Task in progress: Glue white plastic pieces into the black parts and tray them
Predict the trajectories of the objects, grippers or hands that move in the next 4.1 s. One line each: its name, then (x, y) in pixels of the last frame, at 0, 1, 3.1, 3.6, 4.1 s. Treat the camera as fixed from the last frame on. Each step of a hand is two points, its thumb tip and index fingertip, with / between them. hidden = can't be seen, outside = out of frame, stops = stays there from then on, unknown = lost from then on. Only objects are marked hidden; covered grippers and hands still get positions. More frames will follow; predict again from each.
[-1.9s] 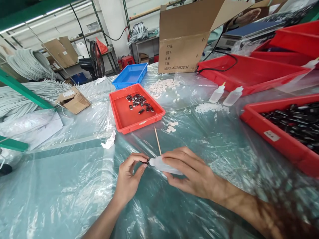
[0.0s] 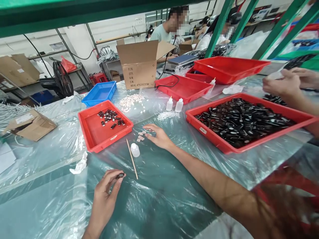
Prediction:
small black plastic part: (120, 175) (123, 179) (117, 192) (115, 196) (122, 186)
left hand: (121, 180)/(123, 175) (124, 182)/(126, 178) (126, 188)/(122, 196) (123, 190)/(118, 191) (124, 186)/(123, 181)
right hand: (145, 137)/(141, 131) (149, 133)/(146, 133) (166, 118)/(169, 117) (166, 115)/(169, 114) (131, 172)/(133, 171)

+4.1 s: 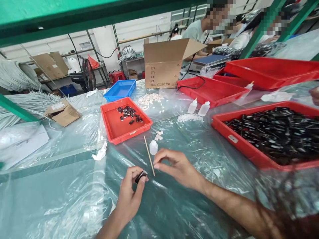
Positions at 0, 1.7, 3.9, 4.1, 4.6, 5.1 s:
small black plastic part: hidden hidden hidden (197, 128) (138, 167) (139, 166)
left hand: (143, 177)/(141, 172) (139, 175)/(140, 173) (121, 155)/(126, 150) (135, 167)/(136, 156) (138, 169)/(138, 165) (140, 169)/(143, 164)
right hand: (153, 164)/(155, 164) (159, 166)/(148, 161) (233, 107)/(234, 109) (199, 135)/(194, 134) (146, 171)/(146, 158) (154, 157)/(154, 150)

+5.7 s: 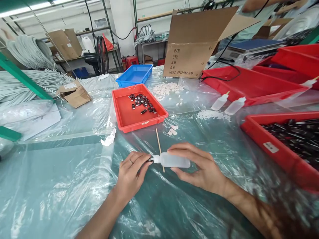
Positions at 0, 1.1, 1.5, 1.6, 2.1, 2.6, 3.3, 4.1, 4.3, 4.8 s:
translucent glue bottle: (173, 160) (173, 170) (178, 158) (179, 151) (176, 154) (174, 168) (176, 166) (181, 170) (180, 166) (174, 143)
left hand: (150, 162)/(154, 156) (151, 163)/(157, 159) (152, 164)/(156, 161) (150, 165)/(153, 161) (150, 161)/(150, 157) (151, 163)/(151, 161) (150, 163)/(154, 164) (151, 164)/(154, 164) (152, 165)/(154, 165) (154, 166)/(151, 162)
right hand: (172, 165)/(166, 154) (180, 176)/(168, 172) (177, 162)/(174, 152) (179, 154)/(175, 147) (174, 158)/(172, 150) (175, 172)/(169, 162) (179, 172)/(171, 163) (181, 174)/(176, 165) (179, 171)/(176, 160) (171, 150)/(173, 138)

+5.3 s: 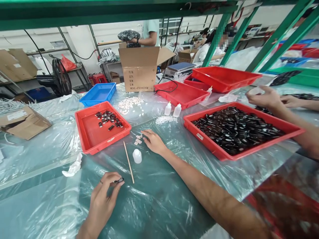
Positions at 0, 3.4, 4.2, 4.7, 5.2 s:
small black plastic part: (119, 180) (129, 194) (124, 188) (124, 190) (125, 191)
left hand: (121, 183)/(120, 180) (133, 196)/(133, 194) (127, 190)/(126, 187) (129, 190)/(127, 188) (130, 191)/(128, 192)
right hand: (145, 137)/(140, 134) (162, 124)/(161, 123) (133, 170)/(133, 171) (127, 187)/(126, 188) (127, 189)/(128, 189)

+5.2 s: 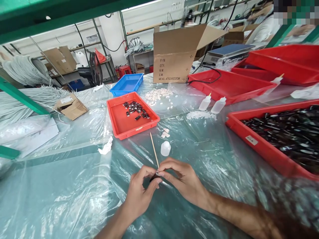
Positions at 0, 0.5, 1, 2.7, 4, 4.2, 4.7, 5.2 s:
translucent glue bottle: (165, 148) (165, 148) (165, 148) (165, 148) (165, 148) (165, 148) (164, 157) (163, 161)
small black plastic part: (155, 177) (154, 175) (150, 170) (135, 107) hidden hidden hidden hidden
small black plastic part: hidden hidden hidden hidden (150, 179) (146, 163) stops
left hand: (159, 178)/(157, 178) (158, 177)/(156, 177) (154, 169)/(148, 166) (140, 113)/(127, 102) (155, 180)/(161, 174) (148, 168)/(152, 165) (146, 168)/(145, 163) (145, 167)/(146, 162)
right hand: (158, 175)/(159, 175) (161, 178)/(155, 176) (157, 186)/(147, 168) (184, 148)/(168, 142) (155, 181)/(144, 180) (175, 138)/(168, 133) (165, 163)/(156, 151) (166, 166)/(160, 159)

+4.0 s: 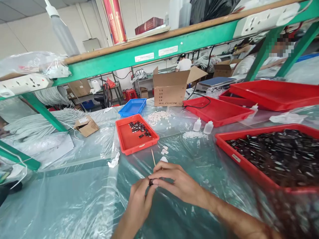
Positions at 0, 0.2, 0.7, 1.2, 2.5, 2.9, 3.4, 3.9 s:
translucent glue bottle: (164, 160) (164, 160) (163, 168) (162, 172) (160, 175) (164, 172) (166, 166) (163, 169)
small black plastic part: (151, 182) (148, 173) (147, 175) (147, 175) (148, 176) (149, 176) (146, 176) (146, 173)
left hand: (155, 185)/(159, 180) (150, 177)/(153, 175) (149, 178)/(148, 174) (148, 178)/(149, 173) (148, 178)/(150, 173) (148, 178)/(151, 175) (148, 178)/(148, 176) (148, 174)/(146, 173)
right hand: (154, 181)/(146, 180) (170, 153)/(165, 149) (163, 174)/(157, 164) (164, 177)/(159, 170) (169, 179)/(160, 176) (166, 176)/(161, 171) (164, 168)/(163, 164) (162, 172)/(160, 168)

